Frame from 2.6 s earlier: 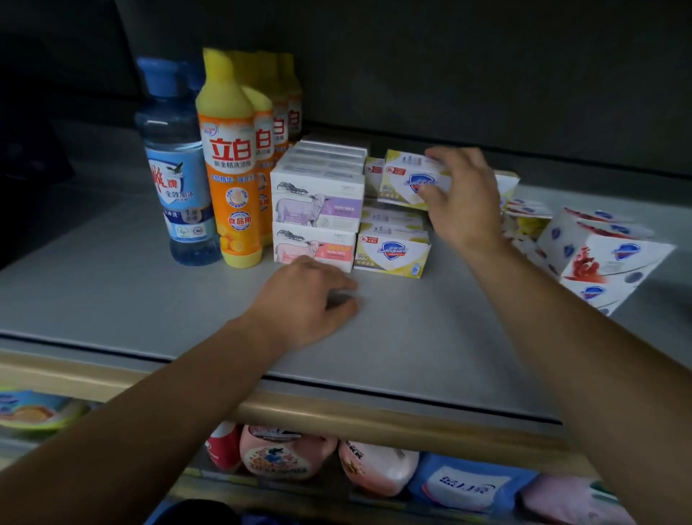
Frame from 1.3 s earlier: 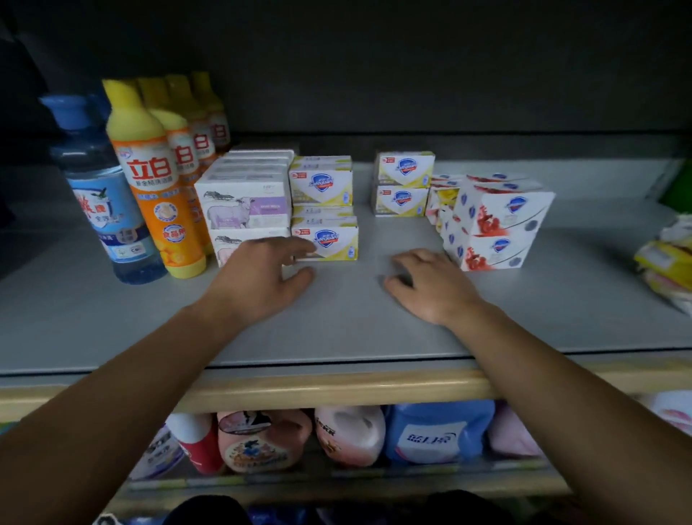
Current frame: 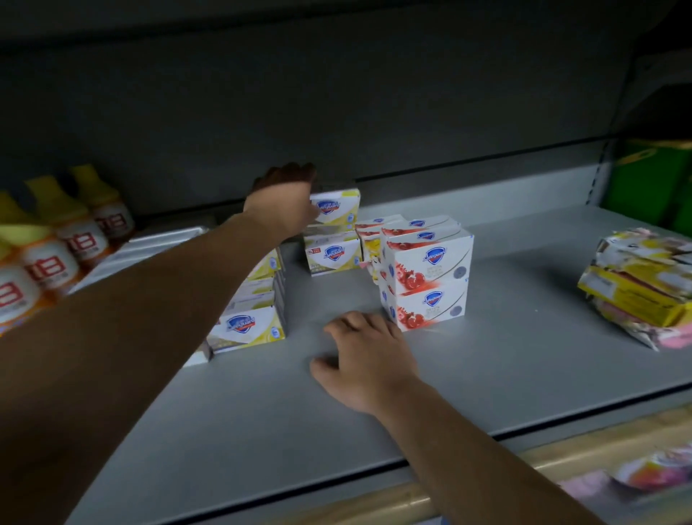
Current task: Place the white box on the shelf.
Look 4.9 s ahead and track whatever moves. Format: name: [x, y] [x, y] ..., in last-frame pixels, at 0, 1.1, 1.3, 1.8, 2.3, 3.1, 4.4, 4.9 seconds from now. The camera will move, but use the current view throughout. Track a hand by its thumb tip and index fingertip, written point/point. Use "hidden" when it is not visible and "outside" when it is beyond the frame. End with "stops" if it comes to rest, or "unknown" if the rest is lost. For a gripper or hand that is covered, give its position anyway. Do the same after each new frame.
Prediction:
white and yellow soap box: [333, 208] [222, 375] [227, 373] [225, 360] [212, 377] [248, 386] [231, 262] [228, 266]
left hand: [314, 209]/[309, 182] [166, 373]/[191, 372] [176, 360]/[195, 374] [182, 364]/[195, 352] [188, 384]/[182, 369] [209, 375]/[213, 370] [219, 402]/[223, 377] [216, 401]/[218, 377]
right hand: [316, 357]/[327, 327] [249, 343]/[272, 380] [262, 332]/[269, 383] [254, 388]/[267, 304] [258, 390]/[238, 350] [249, 392]/[251, 338] [226, 277]/[229, 226] [298, 331]/[308, 295]

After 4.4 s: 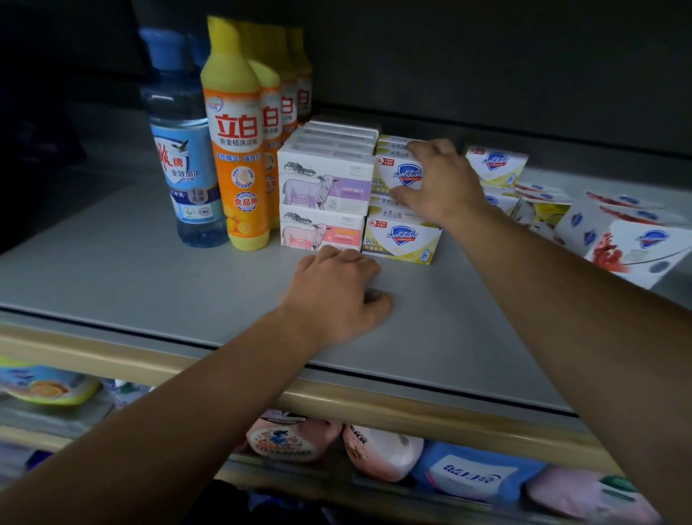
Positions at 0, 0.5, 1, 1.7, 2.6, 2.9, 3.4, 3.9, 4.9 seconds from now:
white and yellow soap box: [497, 202] [497, 202] [497, 202] [480, 212] [428, 268] [424, 264] [425, 264] [420, 260] [451, 200]
left hand: [382, 295]/[373, 277] [380, 294]/[372, 275] [503, 204]/[497, 179] [494, 213]/[480, 190] [433, 242]/[438, 243] [382, 237]/[394, 249] [388, 233]/[397, 247] [387, 260]/[392, 235] [401, 301]/[389, 289]
right hand: [394, 188]/[412, 139] [461, 262]/[472, 234] [458, 293]/[466, 272] [459, 294]/[469, 270] [449, 298]/[450, 219] [458, 245]/[436, 288] [465, 254]/[464, 250] [441, 272]/[458, 242] [471, 214]/[478, 167]

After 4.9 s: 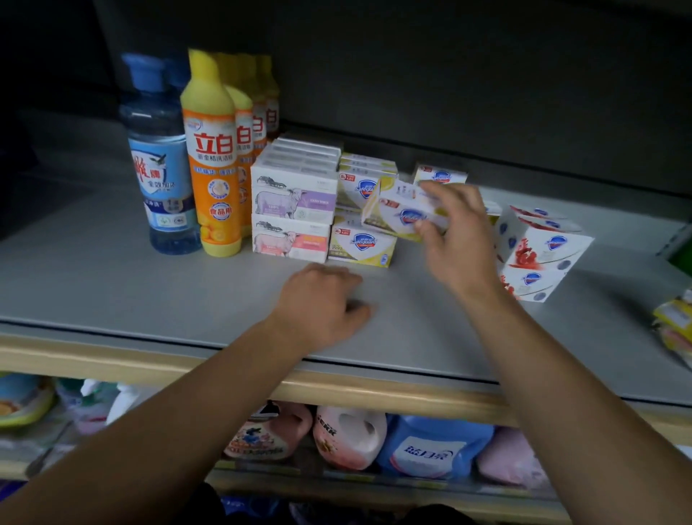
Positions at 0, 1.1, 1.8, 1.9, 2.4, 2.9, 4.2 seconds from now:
white and yellow soap box: [404, 211] [373, 197] stops
white and yellow soap box: [440, 176] [440, 176] [443, 183] [440, 183] [452, 177] [378, 259] [385, 267]
left hand: [364, 298]/[353, 290] [361, 289]/[360, 263] [453, 181]/[443, 162] [447, 185]/[436, 169] [455, 175]/[451, 149] [382, 257]/[378, 241] [358, 263]/[361, 237]
right hand: [420, 223]/[424, 185] [422, 252]/[435, 230] [423, 284]/[427, 267] [423, 284]/[428, 267] [421, 284]/[426, 267] [405, 287]/[425, 212] [395, 292]/[412, 245]

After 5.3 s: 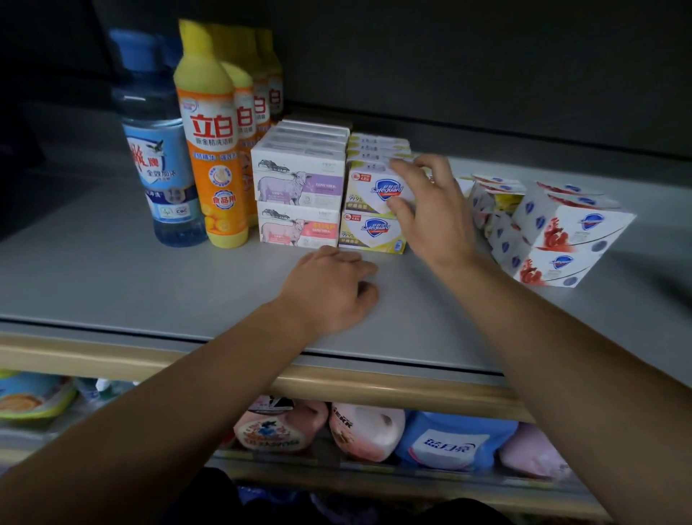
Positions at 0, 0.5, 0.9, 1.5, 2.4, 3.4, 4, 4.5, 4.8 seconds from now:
white and yellow soap box: [465, 186] [465, 186] [465, 186] [465, 186] [480, 167] [403, 247] [409, 253] [415, 252] [414, 221]
left hand: [370, 284]/[368, 274] [369, 285]/[367, 277] [375, 273]/[373, 248] [474, 164]/[467, 149] [479, 166]/[469, 148] [369, 220]/[374, 241] [373, 229]/[379, 220] [386, 255]/[394, 220] [376, 257]/[367, 231]
right hand: [393, 197]/[396, 161] [389, 185]/[389, 153] [442, 236]/[454, 212] [440, 264]/[442, 251] [441, 265]/[443, 251] [428, 243]/[418, 253] [419, 280]/[434, 218] [414, 274]/[424, 236] [418, 230]/[417, 193]

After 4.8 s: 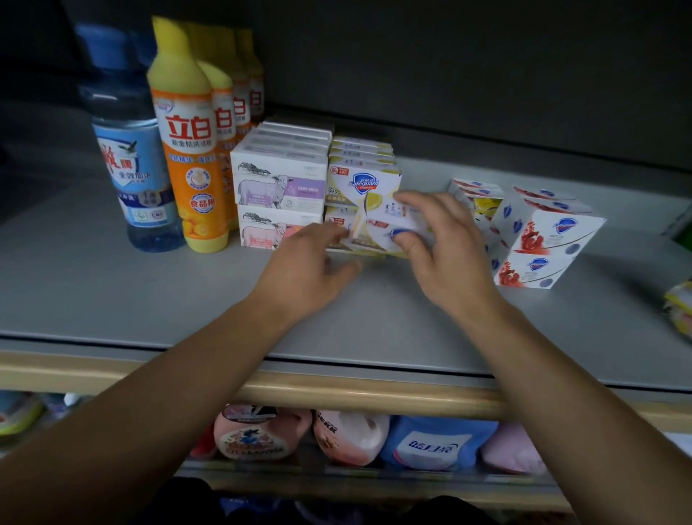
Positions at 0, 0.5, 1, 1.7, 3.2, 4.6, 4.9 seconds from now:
white and yellow soap box: [396, 225] [360, 193] [361, 191] [366, 195] stops
white and red pomegranate soap box: [558, 232] [558, 232] [558, 232] [548, 223] [428, 255] [443, 266] [450, 286]
left hand: [359, 261]/[349, 235] [355, 289]/[335, 279] [353, 290]/[338, 274] [404, 295]/[390, 270] [387, 210]/[401, 254] [423, 260]/[424, 230] [447, 291]/[451, 250]
right hand: [400, 234]/[399, 197] [364, 202]/[362, 167] [364, 209]/[362, 165] [523, 209]/[542, 174] [465, 264]/[451, 266] [457, 291]/[463, 257] [491, 269]/[495, 237]

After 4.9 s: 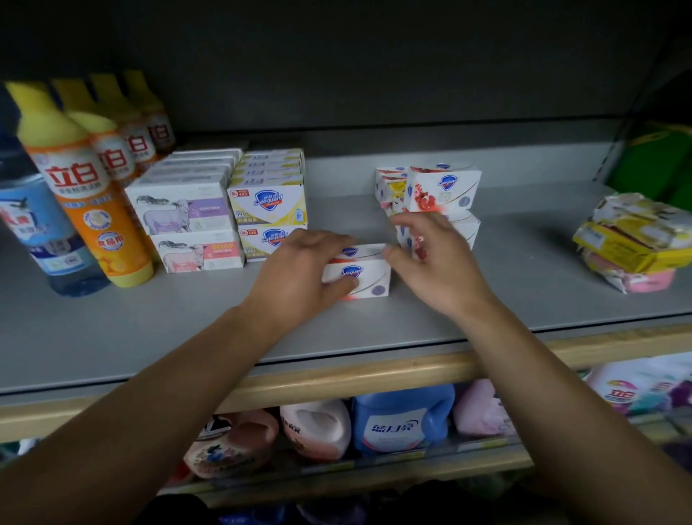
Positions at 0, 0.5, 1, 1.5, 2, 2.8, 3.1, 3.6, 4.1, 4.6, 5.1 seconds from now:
white and red pomegranate soap box: [356, 272] [375, 232] [353, 208] [334, 187] stops
white and red pomegranate soap box: [456, 232] [456, 232] [456, 232] [456, 232] [437, 236] [358, 247] [378, 240] [370, 242] [373, 238] [365, 254] [335, 213]
left hand: [352, 277]/[352, 238] [367, 231]/[367, 209] [388, 226]/[369, 191] [366, 192]/[346, 171] [386, 193]/[372, 184] [325, 220]/[336, 244] [334, 211]/[346, 253] [350, 235]/[353, 209] [356, 254]/[354, 228] [316, 288]/[306, 267] [301, 290]/[294, 275]
right hand: [388, 248]/[389, 218] [428, 251]/[436, 222] [428, 249]/[434, 221] [430, 246]/[433, 220] [435, 250]/[442, 212] [378, 263]/[383, 229] [411, 220]/[391, 238] [397, 249]/[399, 225] [396, 252]/[403, 221] [383, 266]/[375, 228] [348, 214]/[339, 185]

